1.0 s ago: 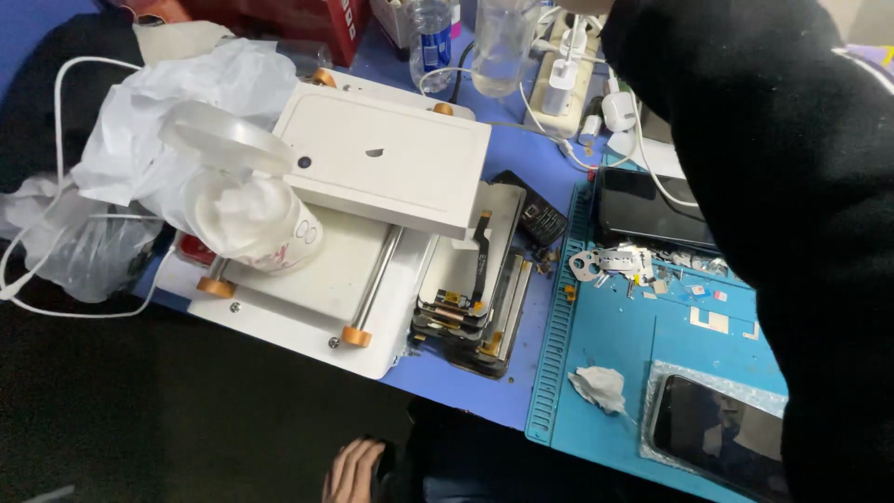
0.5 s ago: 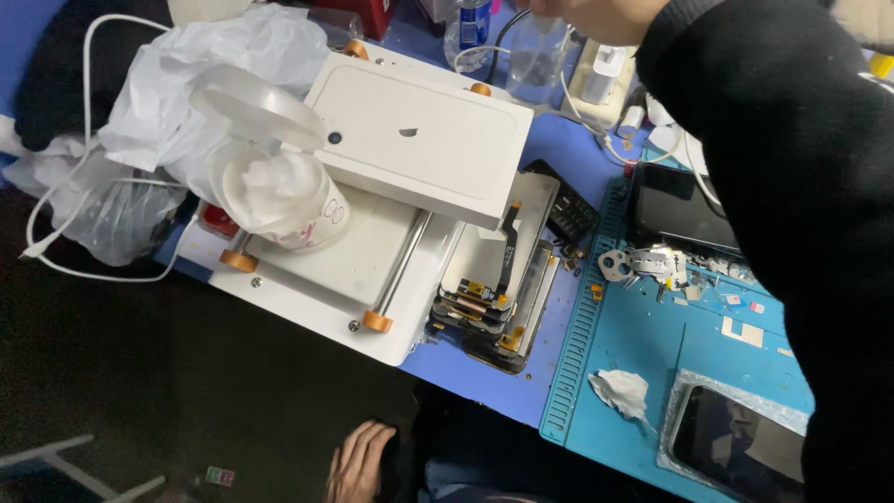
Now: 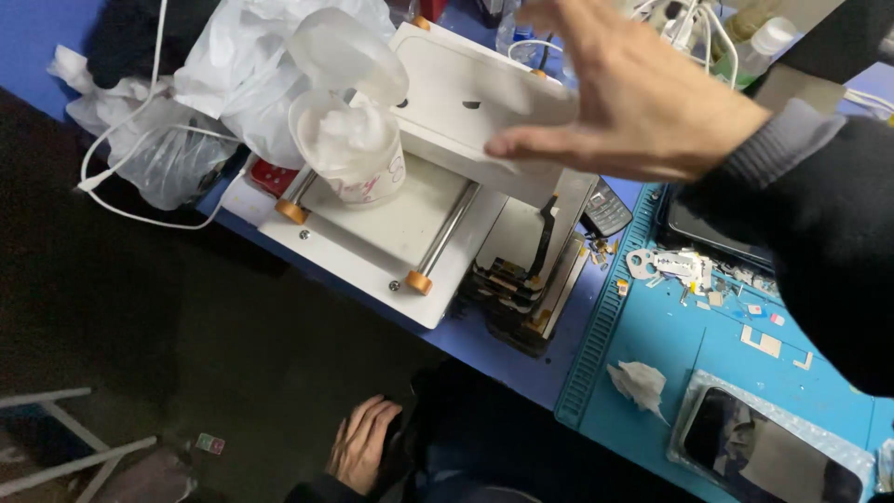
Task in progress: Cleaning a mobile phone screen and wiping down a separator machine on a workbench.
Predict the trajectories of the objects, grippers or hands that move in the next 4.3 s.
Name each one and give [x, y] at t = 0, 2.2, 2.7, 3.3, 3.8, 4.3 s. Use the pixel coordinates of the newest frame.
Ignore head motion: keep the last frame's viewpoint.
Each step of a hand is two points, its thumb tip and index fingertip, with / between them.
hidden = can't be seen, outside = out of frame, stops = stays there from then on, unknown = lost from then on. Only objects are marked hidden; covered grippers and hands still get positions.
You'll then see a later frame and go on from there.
white iPhone box: [472, 112] outside outside outside outside outside

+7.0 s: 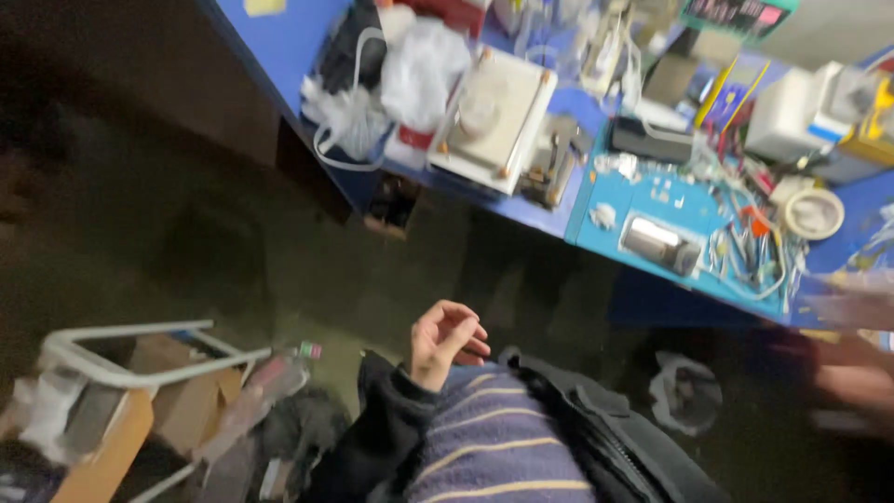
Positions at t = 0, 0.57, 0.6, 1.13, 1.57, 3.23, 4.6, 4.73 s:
plastic jar with flip lid: [478, 109] [478, 109] [478, 109] [427, 162] [456, 175] hidden hidden hidden
left hand: [470, 324]/[472, 320] [470, 324]/[444, 283] [465, 306]/[437, 260] [430, 182]/[440, 150] [465, 194]/[468, 146] [490, 420]/[476, 405] [416, 343]/[415, 337] [403, 337]/[402, 332]
right hand: [730, 349]/[746, 346] [610, 447]/[609, 435] [610, 444]/[608, 433] [564, 377]/[568, 364] [548, 337]/[550, 319] [556, 74]/[553, 52] [528, 116]/[536, 115] [510, 137]/[515, 141]

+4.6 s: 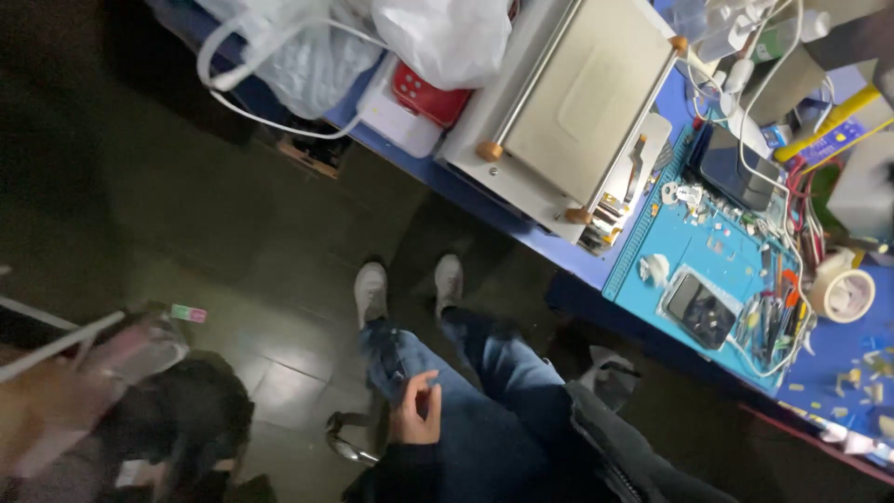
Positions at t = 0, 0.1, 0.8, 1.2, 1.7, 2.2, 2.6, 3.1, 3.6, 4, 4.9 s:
pale silicone mat: [587, 95] [587, 95] [579, 135] [609, 186] [498, 393] [427, 447] [463, 444] [516, 426] [517, 429] [577, 487] outside
gray cleaning cloth: [847, 296] [847, 296] [847, 296] [847, 296] [847, 296] [847, 296] [847, 296] [847, 296] [861, 312] [873, 325] [891, 292]
roll of masking tape: [844, 296] [844, 296] [844, 296] [844, 296] [844, 296] [844, 296] [844, 296] [844, 296] [844, 296] [873, 325] [867, 312]
left hand: [435, 383]/[433, 372] [422, 386]/[420, 374] [380, 460]/[380, 441] [427, 441]/[432, 423] [305, 439]/[307, 418] [365, 457]/[362, 418] [399, 470]/[400, 411] [469, 433]/[464, 430] [513, 400]/[496, 404] [573, 465]/[573, 440] outside/[554, 494]
right hand: [812, 143]/[818, 139] [749, 172]/[746, 177] [655, 75]/[657, 68] [681, 148]/[679, 140] [502, 434]/[495, 411] [476, 469]/[449, 467] [501, 467]/[475, 460] [561, 422]/[548, 408] outside outside outside

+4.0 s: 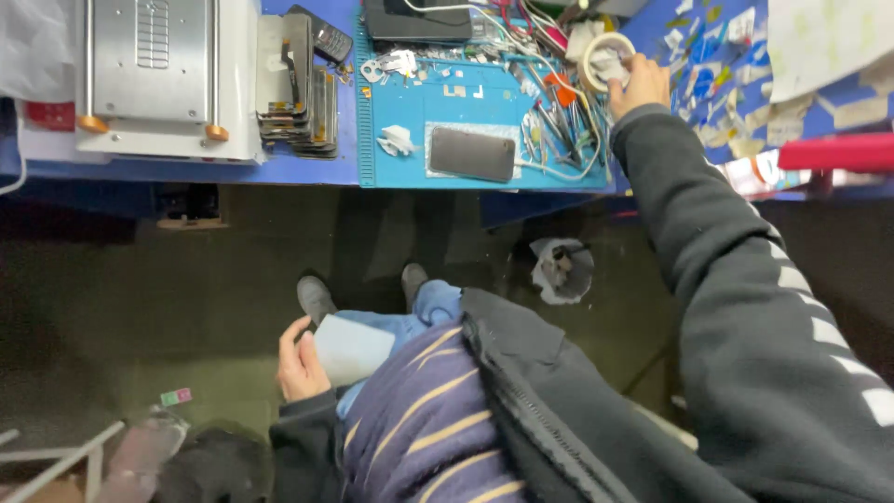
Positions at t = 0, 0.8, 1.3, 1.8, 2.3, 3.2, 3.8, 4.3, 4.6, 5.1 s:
pale silicone mat: [352, 348] [383, 371] [358, 339] [382, 353] [271, 408] [97, 426] [257, 350] [353, 332] [374, 327] [366, 329]
gray cleaning cloth: [609, 63] [626, 13] [570, 94] [435, 288] [212, 363] outside [281, 192] outside [153, 94] [141, 67]
roll of masking tape: [606, 63] [605, 53] [617, 42] stops
left hand: [306, 335]/[303, 318] [348, 374]/[345, 365] [345, 354]/[350, 344] [393, 343]/[350, 309] [278, 386]/[210, 357] [189, 394]/[184, 349] [265, 311]/[229, 288] [337, 336]/[320, 335] [359, 340]/[343, 336] [357, 338]/[346, 338]
right hand: [611, 81]/[623, 66] [631, 6]/[639, 9] outside [505, 226]/[492, 219] [332, 290]/[338, 287] [232, 357]/[226, 373] [375, 182]/[349, 172] outside [175, 3]/outside outside

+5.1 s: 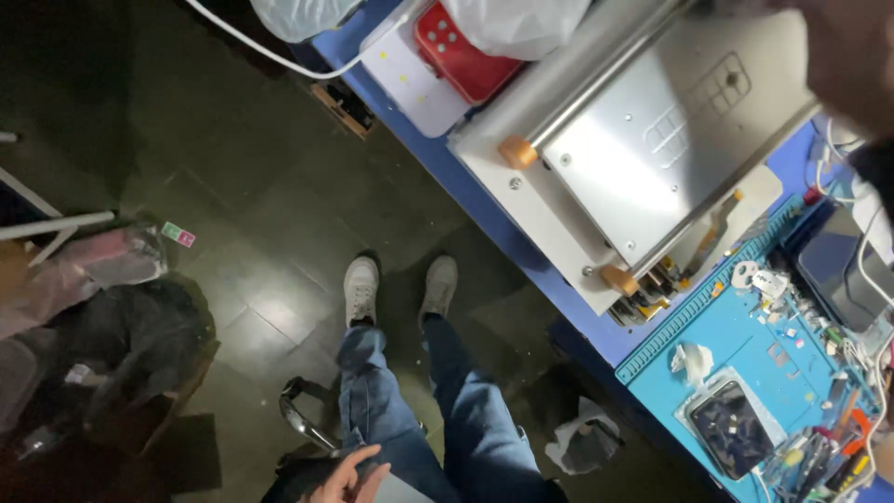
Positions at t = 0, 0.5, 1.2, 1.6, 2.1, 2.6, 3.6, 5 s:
pale silicone mat: [398, 490] [405, 491] [391, 492] [375, 501] outside outside [348, 497] [343, 494]
gray cleaning cloth: [595, 99] [647, 72] [481, 172] [545, 330] [631, 198] [616, 220] [567, 311] hidden
left hand: [378, 466]/[370, 451] [378, 462]/[370, 446] [370, 462]/[362, 445] [351, 464]/[342, 448] [345, 467]/[339, 451] [348, 470]/[344, 453] [322, 465]/[316, 445] [320, 462]/[319, 446]
right hand: [733, 31]/[716, 6] [665, 65]/[655, 62] [489, 291]/[495, 242] [566, 378]/[555, 327] [595, 241]/[602, 203] [599, 254]/[602, 210] [565, 380]/[549, 328] unknown

